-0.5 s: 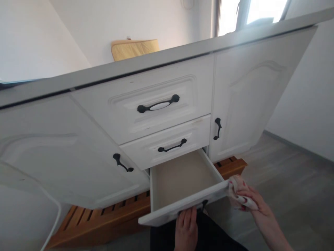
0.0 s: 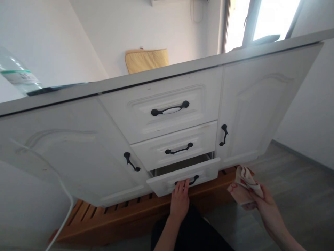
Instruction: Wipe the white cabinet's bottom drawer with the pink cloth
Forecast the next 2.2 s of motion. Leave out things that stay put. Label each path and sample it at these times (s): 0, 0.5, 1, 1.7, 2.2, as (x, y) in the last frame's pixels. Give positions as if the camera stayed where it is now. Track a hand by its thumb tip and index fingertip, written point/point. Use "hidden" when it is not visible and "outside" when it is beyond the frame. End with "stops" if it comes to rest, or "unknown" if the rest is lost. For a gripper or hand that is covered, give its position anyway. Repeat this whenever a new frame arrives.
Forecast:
pink cloth: (245, 187) (220, 162) (212, 176) (160, 174) (154, 178)
white drawer with black handle: (185, 178) (183, 172) stops
left hand: (184, 193)/(188, 179) (180, 192)/(184, 178) (158, 245)/(158, 231) (161, 241)/(160, 226) (160, 241)/(159, 227)
right hand: (247, 190)/(248, 181) (221, 169)/(225, 157) (209, 174)/(209, 169) (161, 179)/(153, 172) (154, 181)/(144, 178)

